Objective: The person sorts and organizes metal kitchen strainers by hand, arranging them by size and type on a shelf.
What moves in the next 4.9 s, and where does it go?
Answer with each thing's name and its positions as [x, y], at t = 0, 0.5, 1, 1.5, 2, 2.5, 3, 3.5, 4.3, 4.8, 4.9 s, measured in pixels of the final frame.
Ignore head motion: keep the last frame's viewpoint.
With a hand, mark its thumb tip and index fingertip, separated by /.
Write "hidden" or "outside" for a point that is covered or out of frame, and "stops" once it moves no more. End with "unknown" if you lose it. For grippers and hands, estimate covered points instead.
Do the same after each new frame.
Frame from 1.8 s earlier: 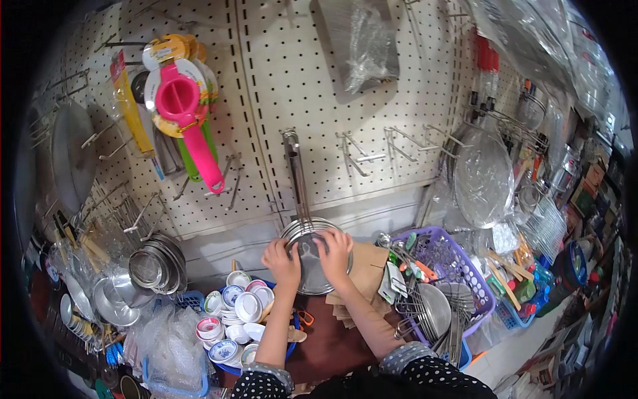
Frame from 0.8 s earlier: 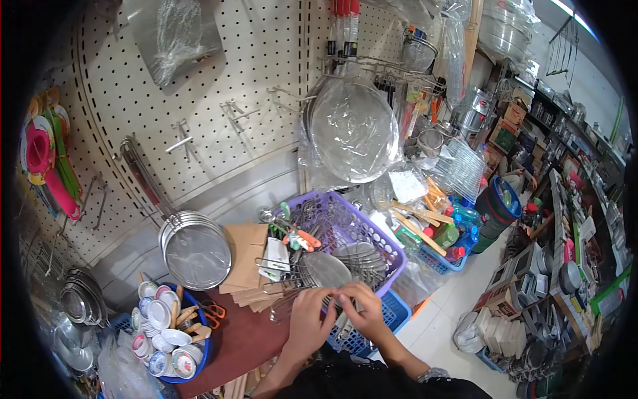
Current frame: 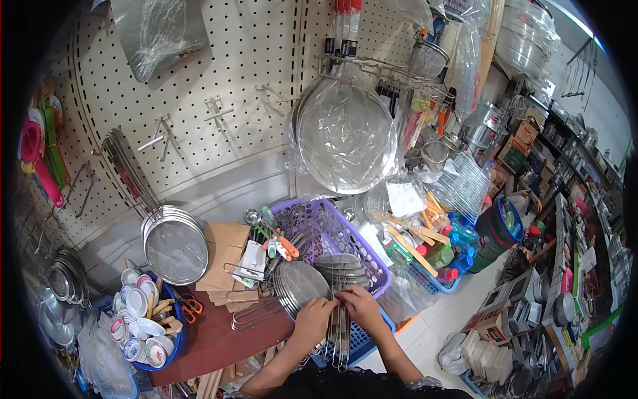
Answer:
long-handled steel mesh strainer: [337, 265] [334, 270] [333, 258] [314, 310] [241, 340] [179, 304] [179, 282] [174, 250] [164, 249] [172, 247] [172, 247]
left hand: [330, 312]/[335, 303] [334, 310]/[343, 295] [308, 301]/[302, 279] [286, 307]/[280, 291] [196, 334]/[191, 322] [139, 296]/[140, 288] [142, 271]/[144, 265] [146, 245]/[144, 246] [142, 249]/[128, 245] [215, 321]/[203, 312] [259, 328]/[250, 320]
right hand: [345, 301]/[338, 294] [341, 263]/[340, 251] [347, 253]/[341, 246] [302, 288]/[303, 282] [218, 321]/[217, 311] [155, 282]/[151, 272] [158, 257]/[155, 251] [158, 230]/[160, 226] [156, 244]/[158, 229] [224, 320]/[215, 309] [274, 313]/[267, 303]

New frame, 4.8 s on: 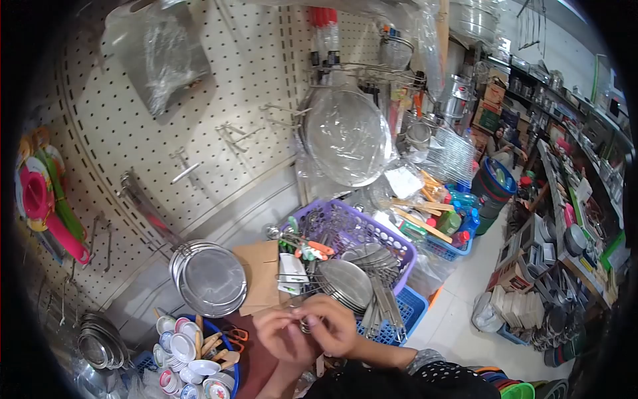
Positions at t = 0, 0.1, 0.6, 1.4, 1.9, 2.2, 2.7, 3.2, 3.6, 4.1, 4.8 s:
long-handled steel mesh strainer: [362, 251] [362, 251] [362, 251] [362, 251] [361, 255] [368, 240] [365, 280] [283, 326] [241, 325] [236, 312] [215, 278]
left hand: [295, 323]/[284, 318] [335, 317]/[328, 310] [374, 294]/[378, 286] [377, 281]/[384, 273] [385, 274]/[388, 261] [384, 260]/[387, 248] [352, 276]/[344, 260] [250, 323]/[241, 315] [204, 317]/[200, 312] [202, 303]/[200, 298] [190, 268]/[186, 271]
right hand: [308, 316]/[297, 308] [346, 297]/[338, 289] [389, 279]/[385, 274] [383, 271]/[376, 264] [372, 253]/[369, 248] [381, 238]/[380, 233] [365, 262]/[365, 256] [247, 301]/[247, 294] [202, 299]/[205, 294] [199, 287]/[204, 281] [211, 256]/[212, 252]

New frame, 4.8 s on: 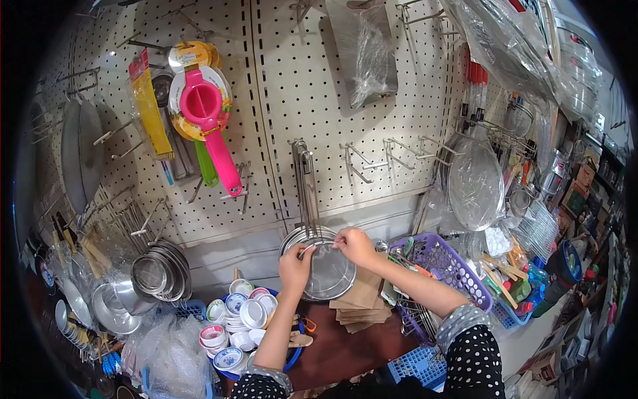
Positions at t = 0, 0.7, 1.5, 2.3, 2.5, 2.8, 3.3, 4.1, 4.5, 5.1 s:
long-handled steel mesh strainer: hidden hidden [457, 294] [457, 294] [457, 294] [456, 295] [469, 287] [447, 328] [382, 341] [332, 312]
left hand: [314, 247]/[306, 248] [303, 259]/[302, 254] [457, 316]/[460, 309] [455, 318]/[460, 310] [453, 317]/[457, 308] [454, 316]/[460, 303] [458, 305]/[458, 290] [430, 319]/[426, 319] [358, 332]/[354, 335] [294, 311]/[304, 308]
right hand: [336, 245]/[337, 242] [330, 252]/[335, 244] [475, 297]/[474, 292] [464, 318]/[463, 315] [462, 307]/[459, 303] [460, 307]/[456, 303] [478, 293]/[475, 287] [461, 299]/[462, 285] [409, 326]/[409, 315] [354, 291]/[354, 285]

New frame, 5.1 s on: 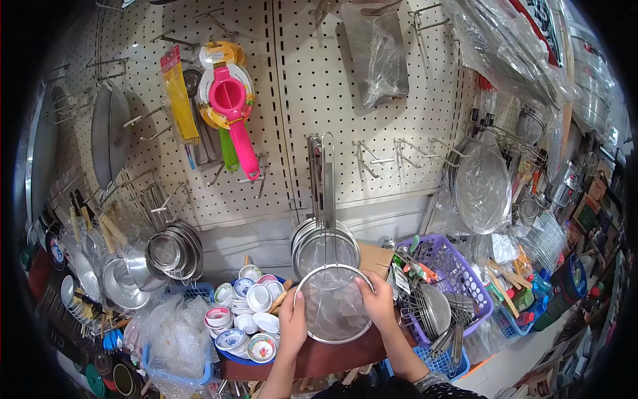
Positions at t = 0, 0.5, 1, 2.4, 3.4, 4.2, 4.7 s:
long-handled steel mesh strainer: [334, 298] [333, 290] [328, 262] stops
long-handled steel mesh strainer: hidden hidden hidden [457, 301] [457, 301] [459, 297] [475, 290]
left hand: [298, 293]/[308, 291] [301, 284]/[308, 282] [301, 258]/[301, 262] [339, 287]/[326, 273] [456, 325]/[463, 318] [461, 312]/[464, 306] [474, 289]/[477, 286]
right hand: [356, 279]/[357, 274] [354, 273]/[356, 266] [350, 249]/[352, 242] [351, 284]/[356, 265] [468, 327]/[468, 319] [464, 313]/[463, 305] [484, 294]/[487, 282]

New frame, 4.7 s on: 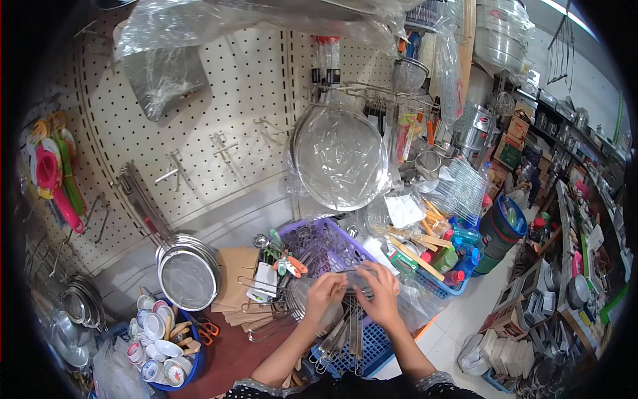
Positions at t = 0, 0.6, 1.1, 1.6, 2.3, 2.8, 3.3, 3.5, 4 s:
long-handled steel mesh strainer: [351, 280] [305, 345] [209, 340] [194, 320] [187, 292] [186, 274] [184, 272] [180, 276] [188, 281]
left hand: [342, 283]/[345, 280] [276, 337]/[270, 321] [168, 334]/[175, 335] [158, 311]/[165, 313] [162, 284]/[162, 285] [163, 269]/[160, 272] [164, 270]/[161, 272] [163, 283]/[154, 274] [232, 346]/[229, 341]
right hand: [359, 287]/[358, 272] [304, 327]/[307, 321] [211, 322]/[214, 322] [198, 299]/[199, 299] [192, 275]/[189, 264] [198, 258]/[187, 246] [197, 260]/[185, 244] [200, 277]/[194, 253] [253, 338]/[242, 330]

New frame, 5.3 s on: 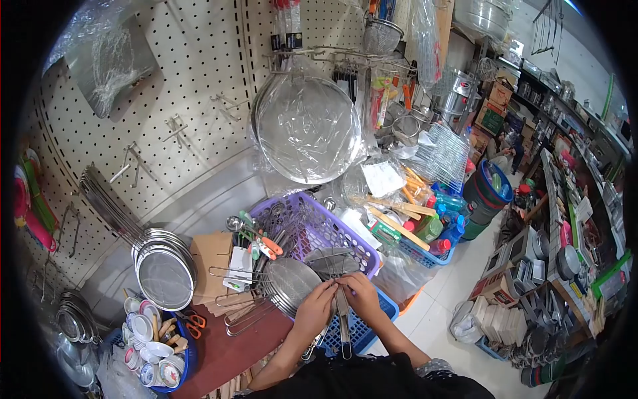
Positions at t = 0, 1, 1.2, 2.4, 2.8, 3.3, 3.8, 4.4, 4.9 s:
long-handled steel mesh strainer: [333, 266] [301, 318] [253, 338] [170, 293] [161, 280] [159, 272] [162, 281] [165, 285] [165, 285]
left hand: [332, 298]/[336, 287] [268, 313]/[266, 313] [219, 335]/[220, 339] [144, 296]/[143, 297] [141, 268]/[139, 266] [136, 258]/[135, 257] [138, 267]/[133, 264] [240, 304]/[232, 293] [329, 289]/[333, 279]
right hand: [342, 288]/[339, 280] [292, 252]/[290, 237] [240, 302]/[232, 287] [154, 274]/[157, 267] [150, 260]/[134, 244] [147, 248]/[128, 231] [153, 265]/[126, 247] [282, 269]/[275, 254] [354, 281]/[350, 270]

